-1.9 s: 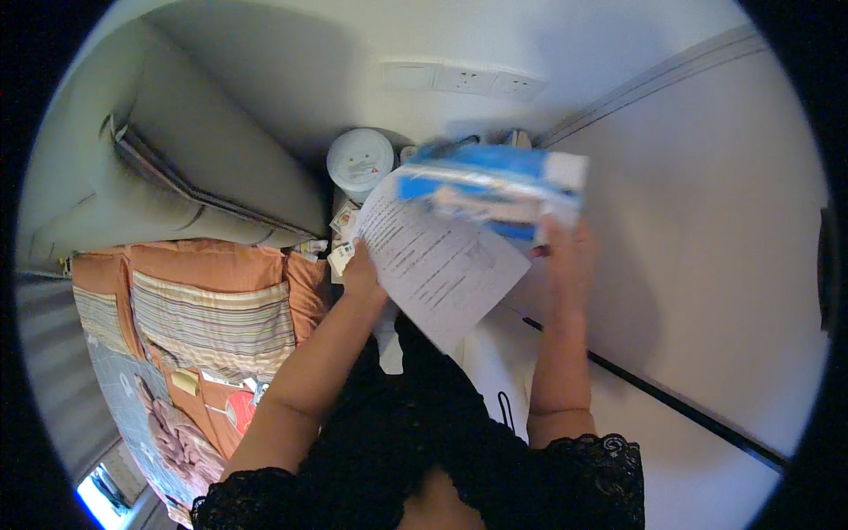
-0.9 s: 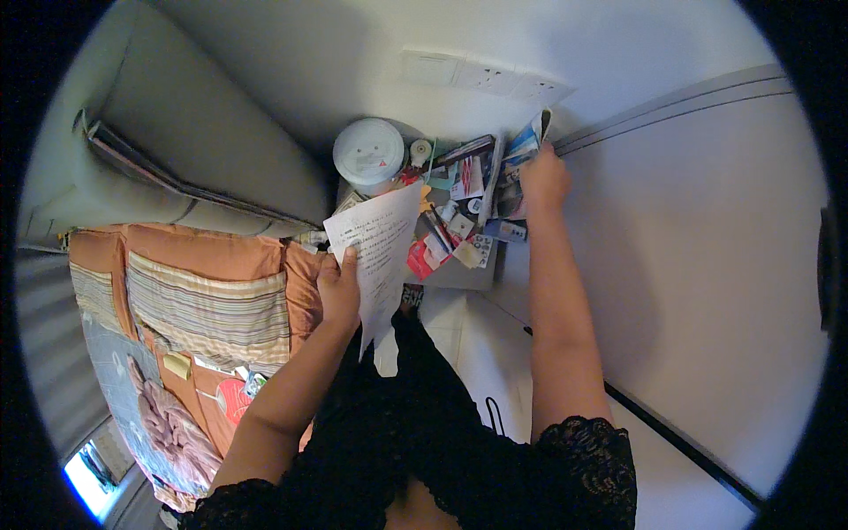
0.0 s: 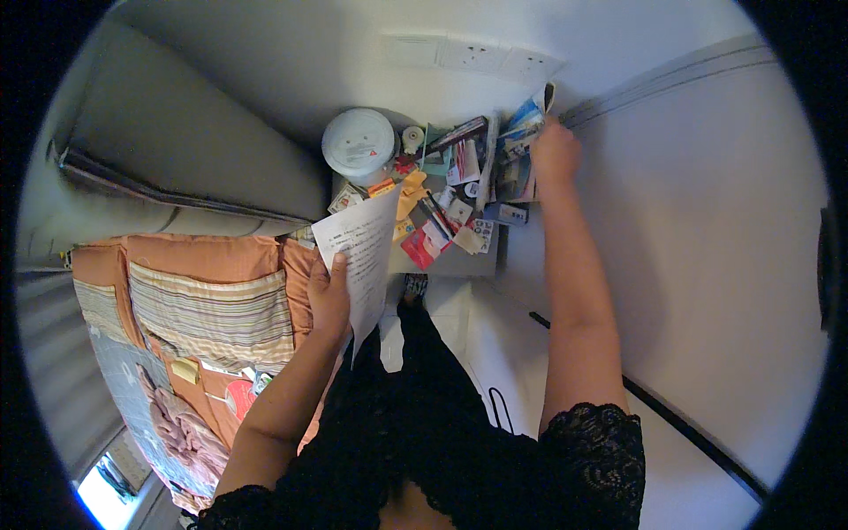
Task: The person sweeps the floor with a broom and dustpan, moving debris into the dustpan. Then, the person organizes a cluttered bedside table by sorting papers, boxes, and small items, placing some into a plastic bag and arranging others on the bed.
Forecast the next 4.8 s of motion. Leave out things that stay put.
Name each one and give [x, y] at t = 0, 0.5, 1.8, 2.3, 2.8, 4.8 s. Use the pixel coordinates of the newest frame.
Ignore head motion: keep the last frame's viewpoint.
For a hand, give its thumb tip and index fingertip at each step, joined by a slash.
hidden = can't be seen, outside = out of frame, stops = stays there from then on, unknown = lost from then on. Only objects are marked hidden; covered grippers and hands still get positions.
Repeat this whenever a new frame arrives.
white printed paper sheet: [360, 256] [377, 248] [348, 269] [335, 272] [334, 288] [322, 300]
white plug-in repellent with green bottle: [413, 138] [413, 138] [413, 138] [409, 129] [426, 149] [365, 133]
left hand: [341, 256]/[339, 247] [358, 251]/[363, 247] [335, 292]/[333, 287] [330, 297]/[329, 293] [326, 302]/[328, 297] [316, 314]/[317, 301]
right hand: [543, 135]/[544, 129] [544, 138]/[576, 122] [405, 162]/[413, 156] [412, 143]/[417, 130] [423, 159]/[438, 141] [410, 209]/[425, 205]

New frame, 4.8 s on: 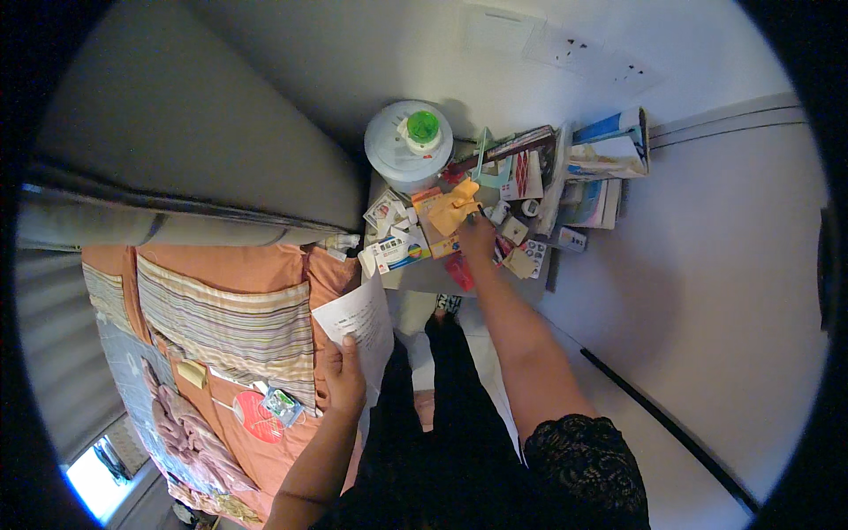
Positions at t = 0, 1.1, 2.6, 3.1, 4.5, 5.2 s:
white printed paper sheet: [358, 329] [358, 346] [223, 319] stops
yellow cloth: [453, 207] [391, 332] [211, 308] [214, 300] stops
flat orange box: [435, 225] [435, 225] [435, 225] [432, 212] [374, 324] [376, 320]
white medicine box with rainbow mark: [395, 250] [395, 250] [395, 250] [395, 250] [426, 271] [434, 325]
left hand: [347, 341]/[349, 325] [329, 354]/[348, 343] [212, 319]/[190, 323] [379, 343]/[350, 317] [372, 324]/[371, 314] [379, 322]/[374, 306]
right hand: [458, 222]/[474, 219] [398, 348]/[400, 339] [431, 315]/[430, 317] [430, 239]/[462, 214] [427, 290]/[442, 250] [401, 349]/[444, 296]

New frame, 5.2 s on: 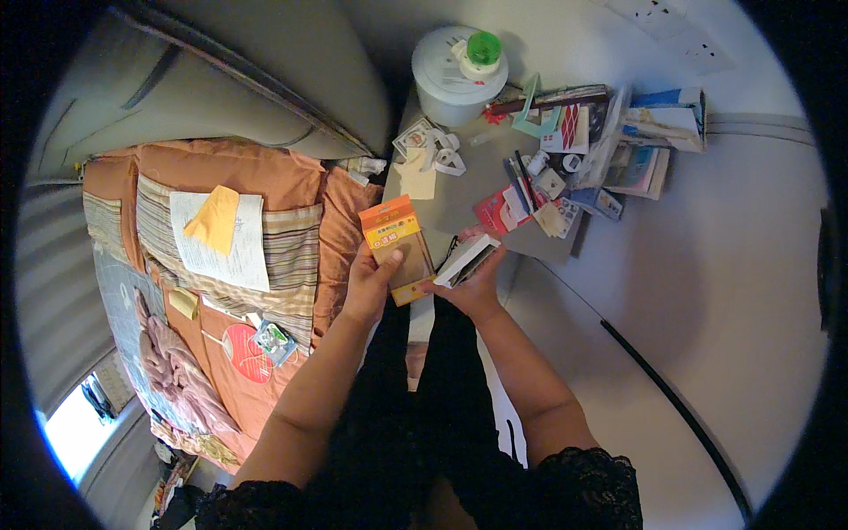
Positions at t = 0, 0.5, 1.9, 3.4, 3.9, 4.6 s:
flat orange box: [399, 249] [339, 301] [329, 269] [254, 358] [267, 351] [263, 348]
white medicine box with rainbow mark: [466, 261] [364, 280] [359, 284] [245, 367] [262, 343] [242, 341]
small white patterned box: [415, 139] [415, 139] [449, 165] [260, 325] hidden hidden
left hand: [399, 253]/[395, 235] [362, 298]/[360, 274] [356, 290]/[359, 273] [230, 366]/[249, 324] [252, 348]/[263, 348] [428, 281]/[406, 250]
right hand: [419, 288]/[476, 234] [366, 313]/[390, 273] [465, 172]/[469, 156] [276, 345]/[275, 301] [365, 335]/[375, 312] [544, 226]/[558, 219]

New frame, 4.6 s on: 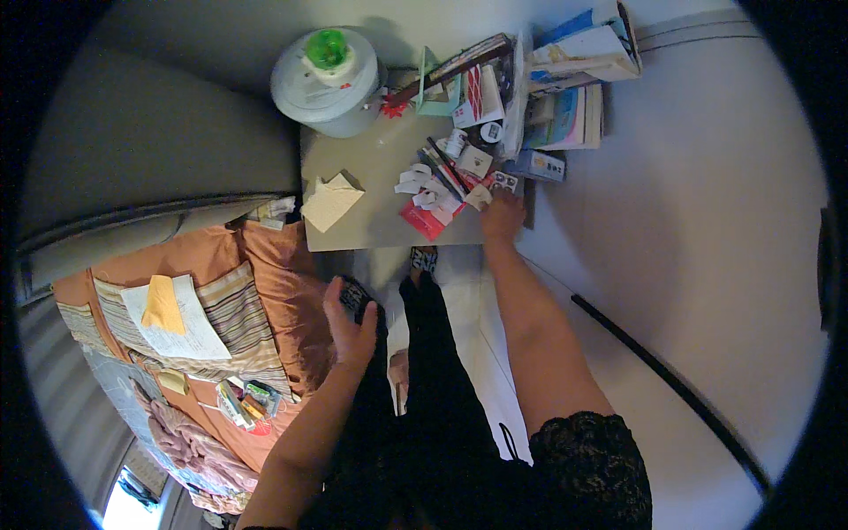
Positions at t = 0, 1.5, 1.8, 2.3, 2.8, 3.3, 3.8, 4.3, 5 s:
silver pill blister pack: [504, 184] [368, 289] [392, 280] [380, 276] [358, 264] [335, 320] [242, 426] [242, 394] hidden
small beige sachet: [478, 197] [383, 321] [406, 320] [399, 311] [392, 300] [368, 356] [267, 434] hidden hidden
small beige square box: [474, 162] [474, 162] [474, 162] [480, 161] [410, 249] [384, 296] [256, 418] [257, 396] [246, 402]
left hand: [372, 306]/[339, 282] [358, 285]/[380, 275] [390, 271]/[399, 257] [392, 278]/[394, 260] [391, 266]/[380, 247] [366, 300]/[361, 286] [249, 416]/[252, 407] [240, 390]/[250, 385] [247, 396]/[259, 402]
right hand: [487, 204]/[500, 192] [486, 185]/[488, 184] [400, 287]/[404, 271] [463, 160]/[494, 158] [401, 277]/[431, 236] [381, 299]/[392, 257] [323, 369]/[328, 354] [359, 324]/[368, 315] [475, 140]/[504, 130]

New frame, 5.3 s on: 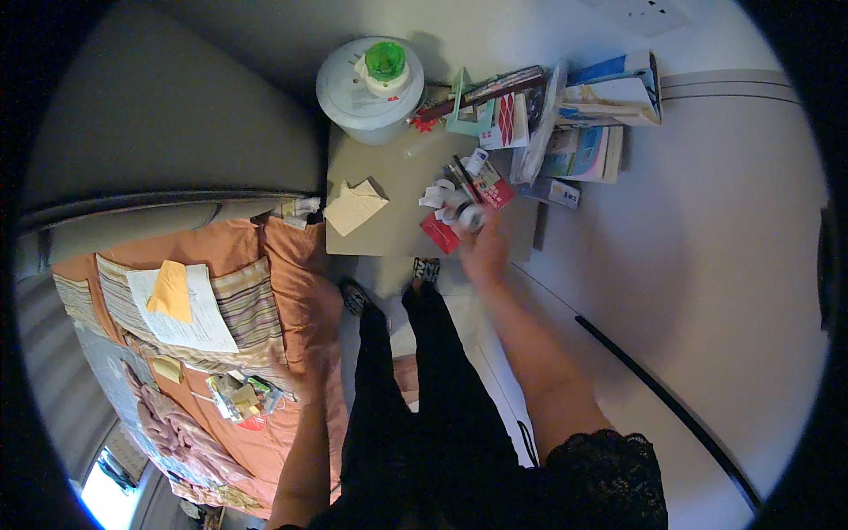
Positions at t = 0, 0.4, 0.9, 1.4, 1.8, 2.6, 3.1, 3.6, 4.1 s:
small dark jar with white lid: [470, 217] [349, 285] [354, 288] [370, 233] [368, 233] [374, 230] stops
dark brown folded fan: [485, 91] [485, 91] [488, 94] [508, 128] [442, 229] [383, 243] [367, 243] [365, 251] [374, 260]
small red ornament: [424, 122] [424, 122] [424, 122] [424, 122] [424, 122] [426, 112] [401, 207] stops
crumpled white wrapper: hidden hidden hidden hidden [469, 103] [469, 103] [469, 103] [473, 98] [457, 141]
left hand: [308, 352]/[272, 348] [374, 293]/[349, 271] [379, 296]/[353, 275] [387, 242]/[365, 218] [379, 247]/[353, 217] [399, 268]/[379, 244] [387, 268]/[372, 253] [386, 273]/[371, 257] [394, 284]/[377, 267]
right hand: [460, 228]/[482, 209] [408, 198]/[418, 185] [500, 76]/[496, 91] [489, 129]/[499, 127] [440, 221]/[444, 212] [422, 130]/[430, 103] [418, 119]/[422, 94] [456, 126]/[469, 92] [449, 173]/[454, 155]

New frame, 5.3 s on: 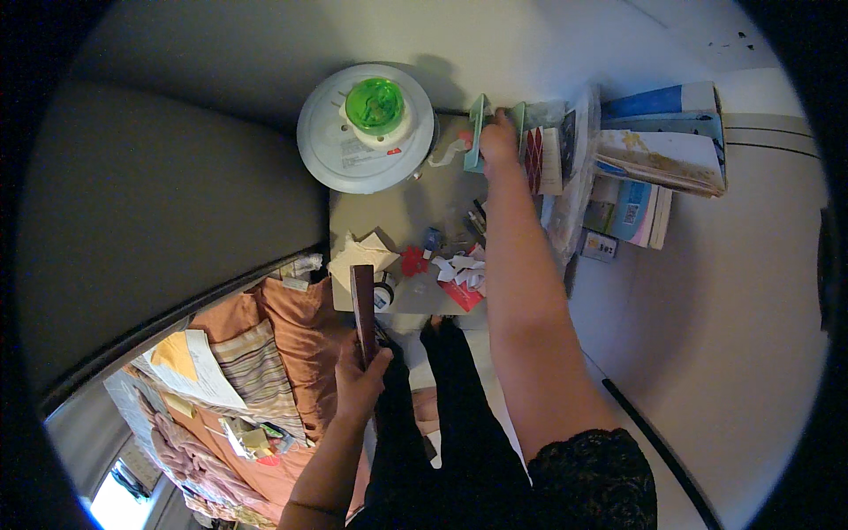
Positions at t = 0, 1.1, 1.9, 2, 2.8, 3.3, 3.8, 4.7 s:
dark brown folded fan: [364, 329] [366, 337] [370, 339] [372, 340] [363, 342] [344, 328] [333, 323] [356, 359]
twisted white tissue strip: [448, 154] [448, 154] [436, 162] [446, 151] [433, 205] [424, 209] [388, 202] [566, 283]
left hand: [388, 352]/[371, 335] [388, 361]/[372, 343] [394, 365]/[376, 344] [395, 366]/[377, 346] [385, 366]/[368, 344] [371, 349]/[355, 334] [359, 342]/[344, 327] [381, 386]/[367, 366]
right hand: [484, 129]/[492, 109] [476, 176]/[483, 158] [438, 189]/[441, 164] [435, 175]/[441, 151] [448, 209]/[449, 201] [428, 137]/[434, 133] [391, 215]/[388, 204] [554, 293]/[560, 284]

